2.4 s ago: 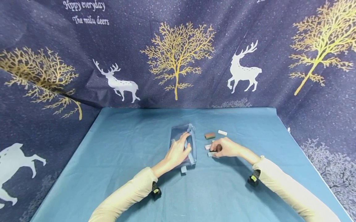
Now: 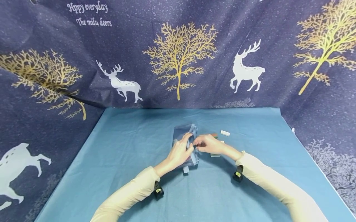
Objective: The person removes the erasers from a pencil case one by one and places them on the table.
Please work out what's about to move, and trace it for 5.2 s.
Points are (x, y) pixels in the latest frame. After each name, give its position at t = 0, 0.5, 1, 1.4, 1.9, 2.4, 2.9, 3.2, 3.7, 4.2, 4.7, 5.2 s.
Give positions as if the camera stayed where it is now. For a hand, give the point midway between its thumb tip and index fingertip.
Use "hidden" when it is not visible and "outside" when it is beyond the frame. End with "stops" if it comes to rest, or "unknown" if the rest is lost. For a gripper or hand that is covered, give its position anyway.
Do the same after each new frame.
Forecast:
right hand: (194, 147) (193, 151) (192, 154) (193, 155) (195, 156) (195, 156) (195, 156) (195, 156) (194, 155) (194, 154) (196, 154) (199, 152)

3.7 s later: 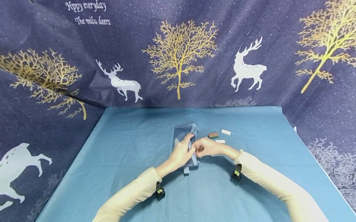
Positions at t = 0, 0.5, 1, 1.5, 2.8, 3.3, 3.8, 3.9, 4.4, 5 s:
pink eraser: hidden (196, 152) (197, 152) (198, 151) (200, 149) (200, 148) (201, 147) (201, 147) (203, 146) (206, 145)
right hand: (195, 155) (195, 154) (197, 154) (199, 151) (203, 148) (203, 148) (203, 147) (204, 147) (205, 146) (208, 145)

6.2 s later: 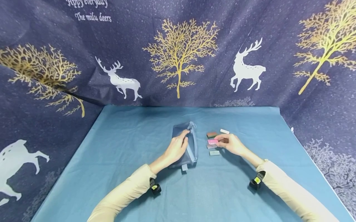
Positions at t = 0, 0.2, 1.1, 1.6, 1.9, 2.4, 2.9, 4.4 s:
pink eraser: (213, 142) (214, 142) (220, 142) (224, 143) (225, 143) (227, 146) stops
right hand: (215, 143) (216, 142) (222, 143) (226, 143) (228, 144) (230, 146) (230, 147) (220, 139)

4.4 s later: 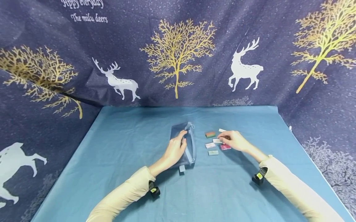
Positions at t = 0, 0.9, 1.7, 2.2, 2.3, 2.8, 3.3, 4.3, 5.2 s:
right hand: (219, 139) (208, 141) (203, 140) (201, 141) (200, 141) (197, 142) (192, 145) (188, 153) (182, 157)

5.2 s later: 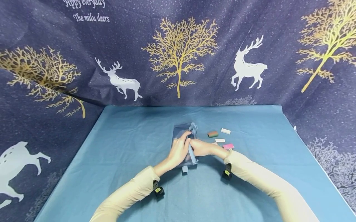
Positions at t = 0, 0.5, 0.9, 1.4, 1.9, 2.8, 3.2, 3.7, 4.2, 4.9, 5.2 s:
right hand: (184, 156) (181, 152) (181, 151) (183, 150) (185, 148) (191, 149) (189, 148) (191, 147) (193, 147) (196, 147) (199, 148)

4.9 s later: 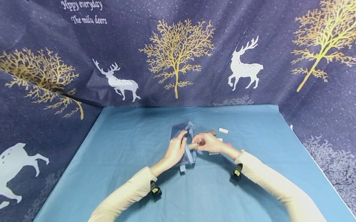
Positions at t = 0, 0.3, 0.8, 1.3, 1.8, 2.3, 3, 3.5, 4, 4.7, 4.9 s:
tan eraser: (192, 146) (194, 146) (196, 146) (196, 144) (198, 143) (199, 142) (202, 139) (202, 139) (203, 136) (205, 133) (204, 132)
right hand: (194, 147) (197, 147) (198, 148) (199, 146) (200, 144) (201, 143) (204, 141) (205, 139) (205, 137) (207, 133) (206, 133)

